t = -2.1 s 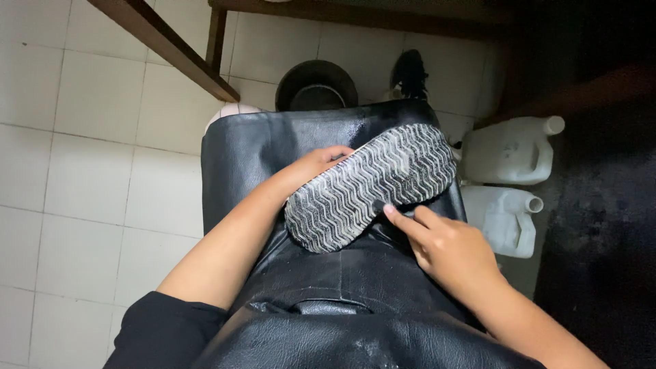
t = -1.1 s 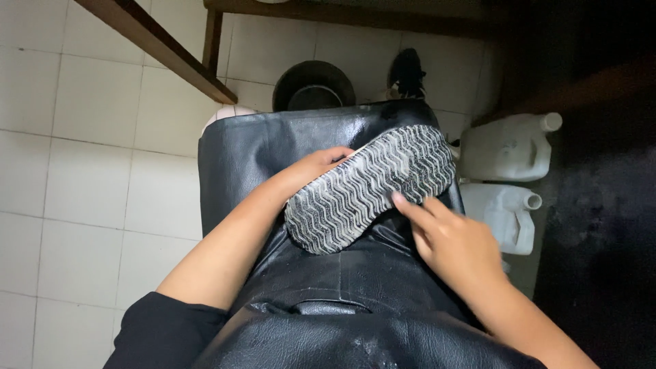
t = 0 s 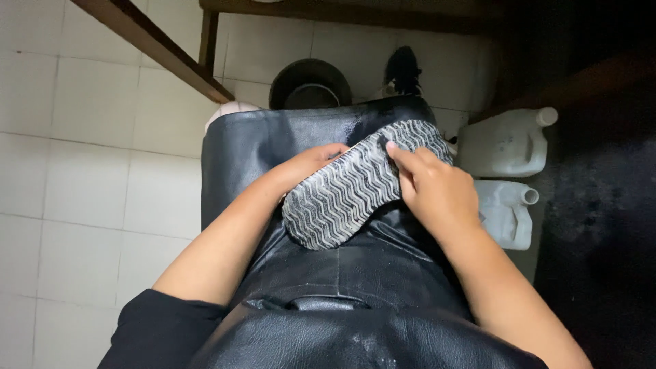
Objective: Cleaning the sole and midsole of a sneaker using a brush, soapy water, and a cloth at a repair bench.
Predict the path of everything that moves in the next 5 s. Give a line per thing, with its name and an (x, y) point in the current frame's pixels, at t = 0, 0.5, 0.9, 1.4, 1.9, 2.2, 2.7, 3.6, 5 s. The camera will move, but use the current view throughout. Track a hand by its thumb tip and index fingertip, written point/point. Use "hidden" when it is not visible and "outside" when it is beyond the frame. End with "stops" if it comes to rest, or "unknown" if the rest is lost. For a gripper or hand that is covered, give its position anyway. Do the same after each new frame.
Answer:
small black brush: (386, 145) (390, 144) (404, 134) (424, 146) (428, 145) (439, 181) (443, 178) (459, 165) (452, 167)
right hand: (403, 170)/(391, 157) (407, 171)/(396, 159) (415, 164)/(405, 151) (433, 175)/(426, 164) (434, 170)/(427, 158) (453, 210)/(441, 197) (455, 206)/(445, 193) (466, 175)/(456, 162) (458, 184)/(453, 172)

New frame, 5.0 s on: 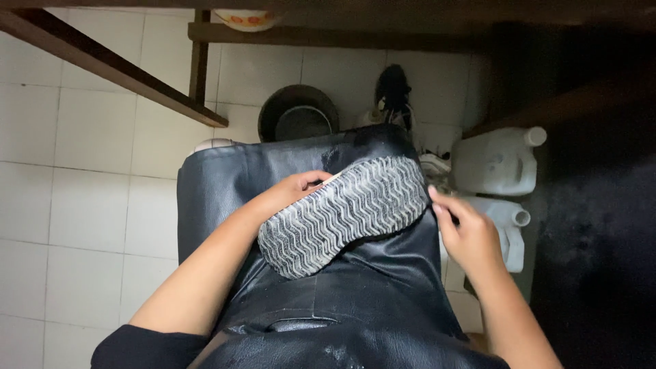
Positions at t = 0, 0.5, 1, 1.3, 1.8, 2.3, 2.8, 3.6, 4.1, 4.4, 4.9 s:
small black brush: (429, 193) (429, 187) (439, 192) (437, 201) (430, 217) (443, 203) (447, 211) (456, 196) (449, 209) (455, 181) (458, 168)
right hand: (436, 210)/(431, 198) (433, 202)/(428, 190) (443, 193)/(441, 192) (441, 201)/(444, 203) (398, 227)/(401, 227) (443, 203)/(442, 203) (420, 219)/(420, 218) (452, 195)/(455, 198) (414, 211)/(417, 215) (432, 179)/(435, 183) (431, 163)/(432, 165)

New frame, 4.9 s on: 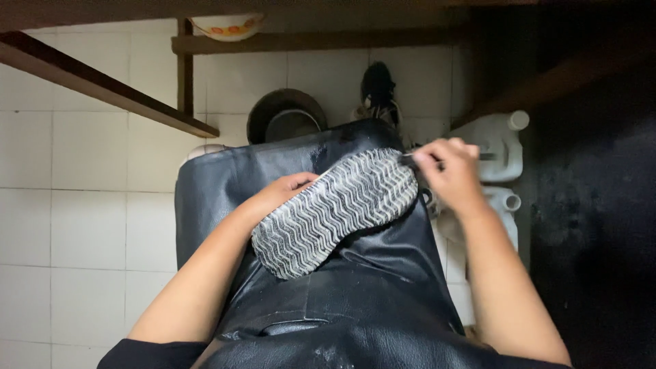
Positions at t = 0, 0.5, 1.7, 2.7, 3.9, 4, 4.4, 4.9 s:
sneaker with black zigzag sole: (334, 210) (322, 206) (41, 11) (229, 118) (249, 117) (249, 112) (258, 112) (265, 109)
small black brush: (443, 159) (444, 154) outside hidden hidden hidden hidden hidden
translucent plastic water jug: (361, 114) hidden hidden (344, 130) (347, 125) (348, 120) (319, 106) (325, 108)
left hand: (318, 182)/(327, 183) (265, 197)/(280, 169) outside (194, 91)/(184, 78) (202, 74)/(200, 75) (205, 67)/(208, 68) (221, 65)/(229, 68) (229, 64)/(238, 67)
right hand: (417, 156)/(418, 158) (409, 157)/(420, 153) outside (335, 124)/(341, 134) (335, 122)/(343, 113) (329, 123)/(339, 103) (284, 119)/(296, 107) (287, 122)/(306, 111)

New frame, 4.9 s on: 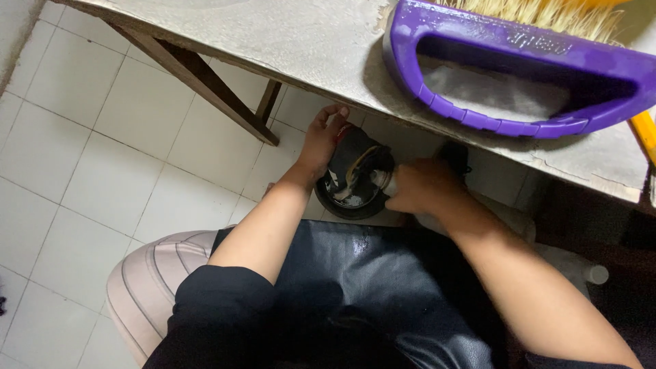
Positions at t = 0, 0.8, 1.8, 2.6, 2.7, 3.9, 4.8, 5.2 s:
sneaker with black zigzag sole: (355, 162) (354, 164) (333, 147) (355, 161) (351, 157) (371, 172) (392, 206) (397, 214)
translucent plastic water jug: (428, 200) (427, 199) (425, 209) (427, 203) (427, 204) (412, 192) (418, 223) (418, 223)
left hand: (342, 109)/(343, 109) (339, 111)/(342, 112) (298, 73)/(309, 89) (331, 107)/(337, 107) (325, 103)/(334, 103) (353, 133)/(358, 120) (380, 172)/(388, 168) (380, 178)/(386, 178)
right hand: (384, 199)/(403, 190) (385, 196)/(407, 186) (380, 203)/(398, 197) (386, 195)/(404, 190) (384, 191)/(403, 191) (421, 172)/(426, 163) (420, 222)/(420, 208) (440, 239)/(441, 214)

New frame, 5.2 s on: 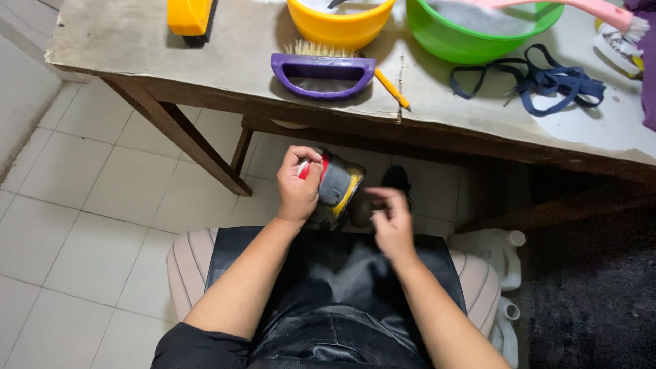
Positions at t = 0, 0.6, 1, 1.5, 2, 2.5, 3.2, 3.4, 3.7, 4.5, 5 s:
sneaker with black zigzag sole: (332, 184) (346, 188) (437, 199) (563, 190) (441, 191) (280, 190) (276, 194) (283, 197) (320, 221) (315, 217) (331, 237)
purple cloth: (649, 72) (649, 72) (649, 72) outside outside (338, 184) (370, 187) (373, 185) (402, 174) (453, 186) (471, 189)
left hand: (316, 163)/(319, 160) (332, 163)/(335, 154) (421, 166)/(414, 163) (555, 150)/(551, 141) (412, 141)/(409, 131) (244, 160)/(237, 148) (195, 170)/(188, 150) (209, 174)/(204, 153) (252, 217)/(264, 212) (269, 229)/(282, 214) (266, 249)/(290, 226)
right hand: (375, 210)/(369, 190) (368, 234)/(364, 204) (519, 203)/(505, 185) outside (590, 188)/(627, 180) (321, 220)/(322, 204) (369, 191)/(354, 190) (361, 188)/(343, 191) (395, 180)/(391, 179) (444, 178)/(453, 167) (449, 203)/(473, 170)

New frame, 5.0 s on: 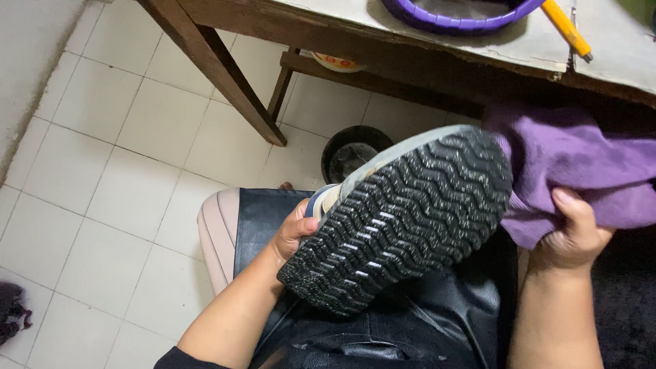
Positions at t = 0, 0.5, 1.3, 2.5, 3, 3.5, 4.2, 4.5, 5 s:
sneaker with black zigzag sole: (395, 217) (381, 222) (336, 166) (385, 165) (367, 195) (378, 154) (385, 183) (373, 219) (377, 188)
purple cloth: (569, 172) (547, 181) (422, 252) (363, 238) (443, 274) (376, 248) (362, 272) (355, 213) (380, 214)
left hand: (320, 224)/(345, 198) (338, 221)/(351, 214) (301, 163)/(319, 160) (330, 178)/(340, 183) (345, 174)/(348, 182) (332, 171)/(359, 171) (344, 173)/(355, 171) (372, 194)/(374, 182) (353, 175)/(361, 176)
right hand: (561, 195)/(611, 157) (585, 257)/(592, 172) (421, 285)/(403, 260) (363, 263)/(340, 245) (412, 290)/(406, 275) (377, 274)/(370, 252) (375, 286)/(347, 262) (373, 207)/(369, 193) (385, 238)/(367, 219)

